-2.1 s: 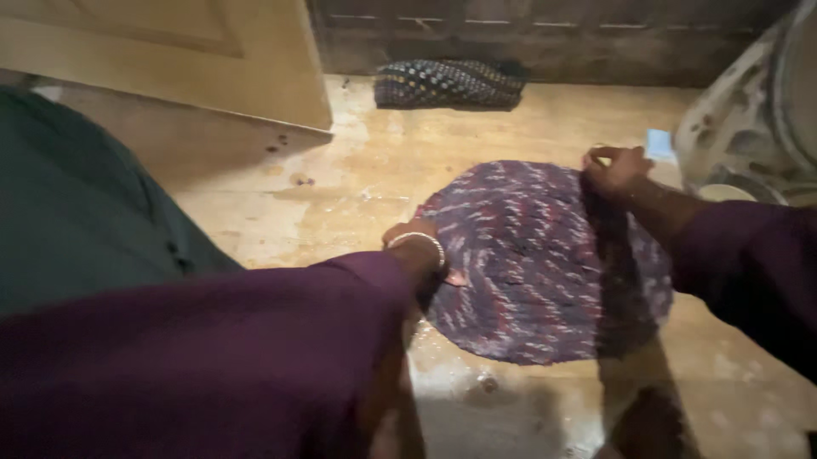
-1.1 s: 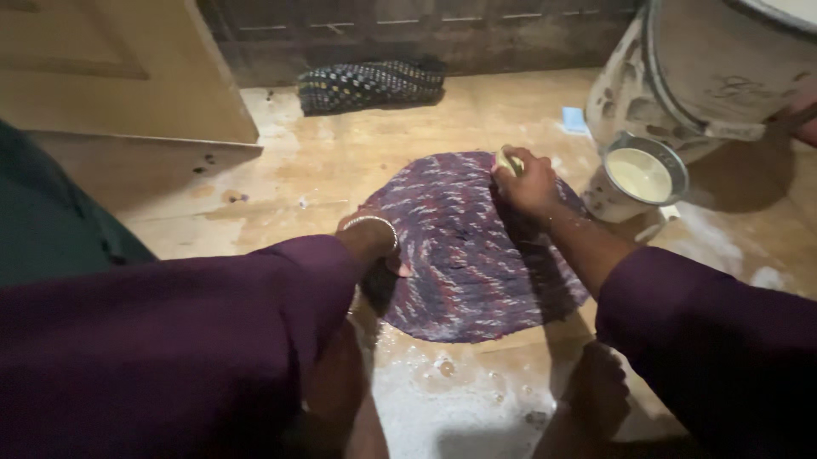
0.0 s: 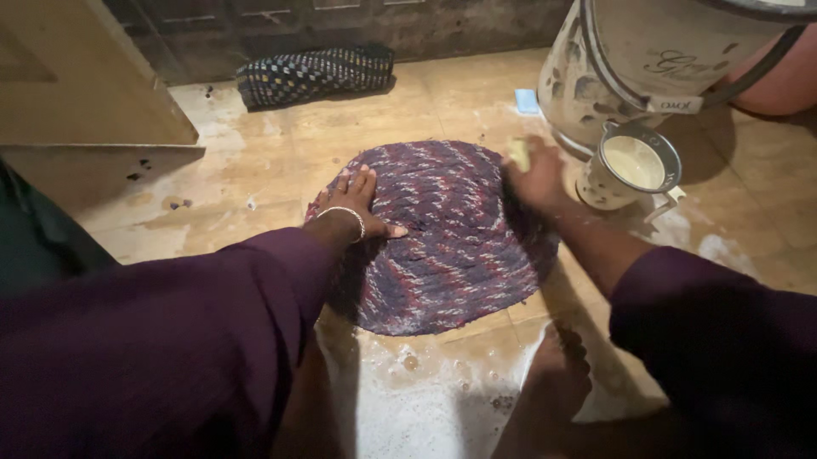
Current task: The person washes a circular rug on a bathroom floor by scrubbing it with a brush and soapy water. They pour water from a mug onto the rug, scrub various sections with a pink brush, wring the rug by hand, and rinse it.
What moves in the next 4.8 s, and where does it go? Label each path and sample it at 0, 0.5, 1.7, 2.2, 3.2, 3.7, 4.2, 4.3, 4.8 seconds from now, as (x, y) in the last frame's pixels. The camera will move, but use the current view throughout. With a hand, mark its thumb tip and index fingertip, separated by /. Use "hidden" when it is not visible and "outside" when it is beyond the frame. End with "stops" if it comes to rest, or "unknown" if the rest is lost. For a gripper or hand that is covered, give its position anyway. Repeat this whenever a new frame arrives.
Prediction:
yellow scrub brush with pink bristles: (520, 156) (410, 189) (452, 152) (357, 198) (384, 162) (487, 156) (446, 175) (373, 214) (520, 212)
left hand: (403, 236)/(370, 170) (355, 194)/(313, 183) (362, 223)/(326, 175) (360, 249)/(340, 169) stops
right hand: (509, 161)/(531, 137) (403, 200)/(409, 171) (443, 172)/(436, 151) (352, 217)/(350, 196) (372, 179)/(377, 168) (475, 173)/(479, 158) (437, 194)/(439, 178) (364, 238)/(366, 214) (501, 227)/(508, 212)

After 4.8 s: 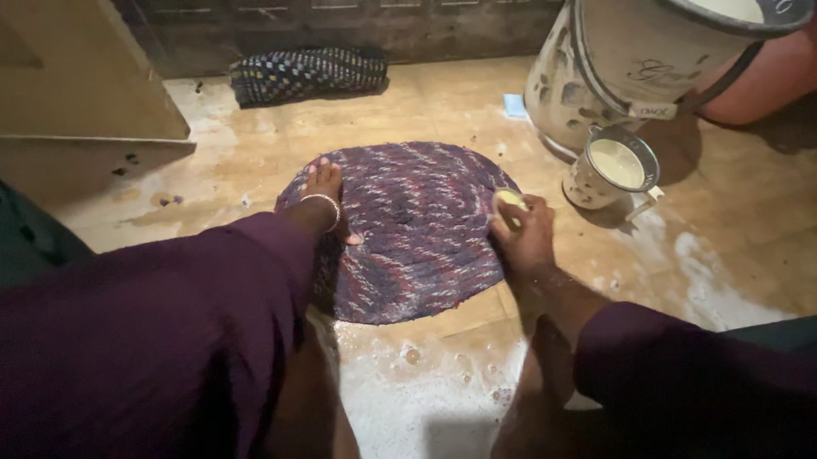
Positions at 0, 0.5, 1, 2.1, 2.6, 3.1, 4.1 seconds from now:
yellow scrub brush with pink bristles: (509, 205) (431, 209) (472, 235) (378, 303) (552, 262) (569, 261) (605, 259)
left hand: (354, 242)/(335, 162) (348, 202)/(347, 163) (354, 241)/(336, 161) (348, 287)/(345, 195) (350, 282)/(337, 196) (337, 296)/(336, 203) (336, 158)/(320, 154)
right hand: (492, 219)/(498, 205) (411, 220)/(417, 204) (453, 245)/(461, 229) (374, 295)/(379, 274) (535, 255)/(543, 242) (575, 236)/(588, 222) (478, 157)/(486, 150)

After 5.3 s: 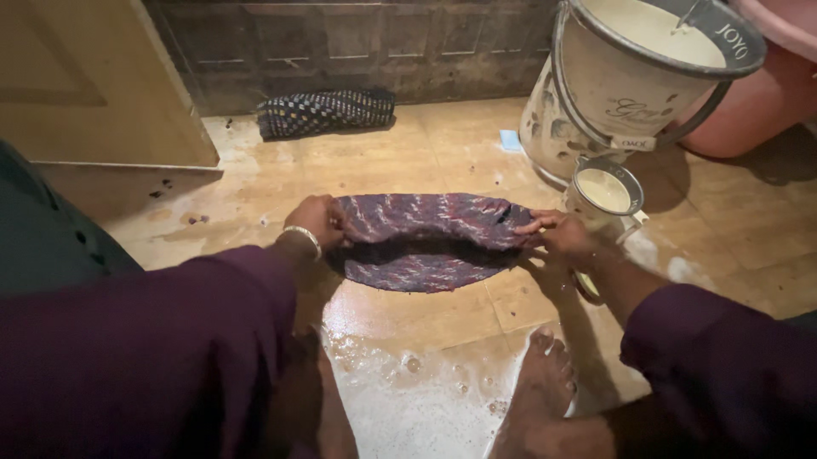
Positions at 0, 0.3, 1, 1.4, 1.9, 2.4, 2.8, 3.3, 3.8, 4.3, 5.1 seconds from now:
purple braided oval rug: (429, 240) (426, 242) (426, 246) (424, 245) (426, 232) (426, 240) (424, 241) (428, 243) (413, 235) (406, 137) (439, 187)
left hand: (347, 240)/(342, 224) (338, 255)/(341, 244) (366, 246)/(367, 209) (360, 219)/(353, 193) (361, 205)/(363, 190) (360, 244)/(356, 223) (356, 246)/(363, 196) (359, 210)/(368, 191) (388, 237)/(409, 199) (408, 177)/(406, 135) (417, 188)/(433, 161)
right hand: (532, 240)/(520, 237) (524, 264)/(518, 253) (503, 223)/(500, 196) (487, 229)/(474, 199) (493, 216)/(487, 204) (487, 223)/(490, 216) (483, 246)/(496, 226) (478, 277)/(486, 250) (436, 225)/(419, 240) (418, 80)/(394, 92) (440, 193)/(453, 218)

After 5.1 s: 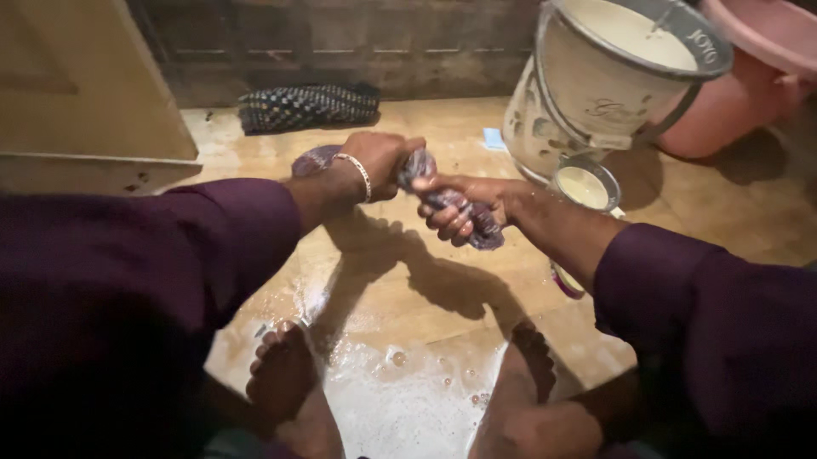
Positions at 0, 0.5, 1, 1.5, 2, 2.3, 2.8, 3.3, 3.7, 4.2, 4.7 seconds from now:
purple braided oval rug: (419, 179) (404, 207) (360, 216) (361, 215) (380, 214) (393, 216) (433, 185) (445, 207) (436, 248) (402, 233) (394, 204)
left hand: (396, 181)/(413, 153) (380, 221)/(384, 204) (392, 217)/(388, 216) (392, 214)/(391, 210) (415, 203)/(411, 198) (432, 199)/(426, 196) (417, 103)/(430, 133) (411, 161)/(402, 103) (382, 219)/(404, 198) (355, 235)/(360, 221) (352, 219)/(374, 182)
right hand: (419, 185)/(433, 210) (404, 239)/(417, 238) (431, 215)/(438, 189) (444, 191)/(459, 166) (460, 171)/(465, 171) (465, 160)/(467, 154) (443, 150)/(403, 170) (444, 145)/(419, 179) (405, 246)/(401, 257) (397, 260)/(418, 248) (401, 230)/(401, 211)

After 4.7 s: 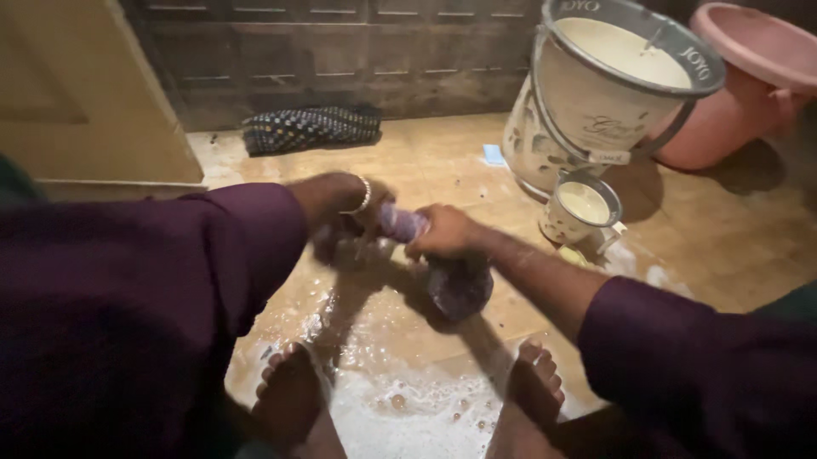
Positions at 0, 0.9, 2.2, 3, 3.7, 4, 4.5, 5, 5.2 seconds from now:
purple braided oval rug: (408, 227) (453, 253) (454, 239) (416, 267) (401, 246) (415, 203) (429, 199) (431, 218) (445, 209)
left hand: (367, 242)/(389, 206) (412, 200)/(435, 191) (400, 213)/(429, 177) (388, 294)/(388, 268) (365, 222)/(383, 197) (396, 216)/(405, 168) (416, 194)/(428, 153) (408, 224)/(419, 210) (414, 213)/(427, 206)
right hand: (415, 253)/(415, 234) (454, 198)/(417, 241) (414, 226)/(421, 236) (401, 284)/(430, 264) (388, 240)/(383, 249) (422, 180)/(392, 206) (425, 185)/(410, 205) (422, 244)/(445, 217) (440, 240)/(454, 207)

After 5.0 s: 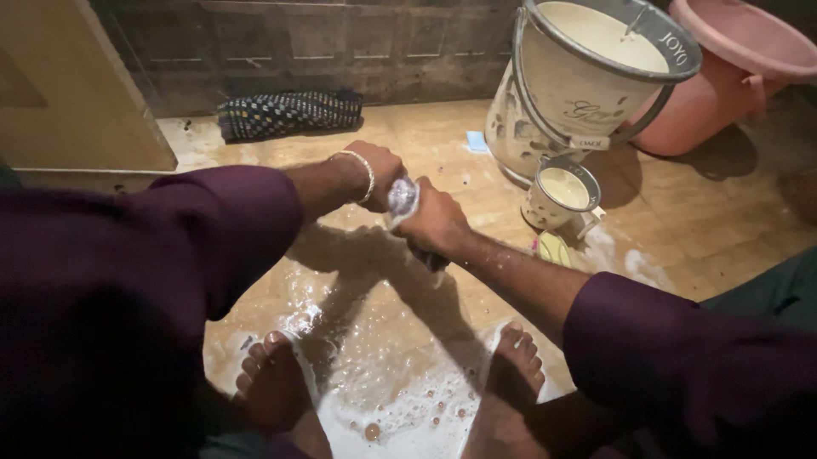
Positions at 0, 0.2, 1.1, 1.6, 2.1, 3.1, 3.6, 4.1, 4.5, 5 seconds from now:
purple braided oval rug: (403, 199) (417, 189) (429, 179) (408, 105) (381, 138) (333, 144) stops
left hand: (381, 205)/(391, 191) (386, 194)/(399, 187) (405, 195)/(397, 193) (381, 116)/(378, 112) (347, 160)/(347, 159) (307, 190)/(310, 182) (319, 199)/(329, 198) (299, 196)/(311, 194) (314, 201)/(322, 200) (311, 198)/(322, 197)
right hand: (395, 225)/(418, 197) (414, 221)/(426, 186) (426, 200)/(437, 190) (428, 175)/(465, 156) (394, 251)/(399, 235) (315, 249)/(338, 213) (475, 243)/(513, 241) (275, 320)/(269, 309) (466, 245)/(500, 235) (301, 298)/(305, 283)

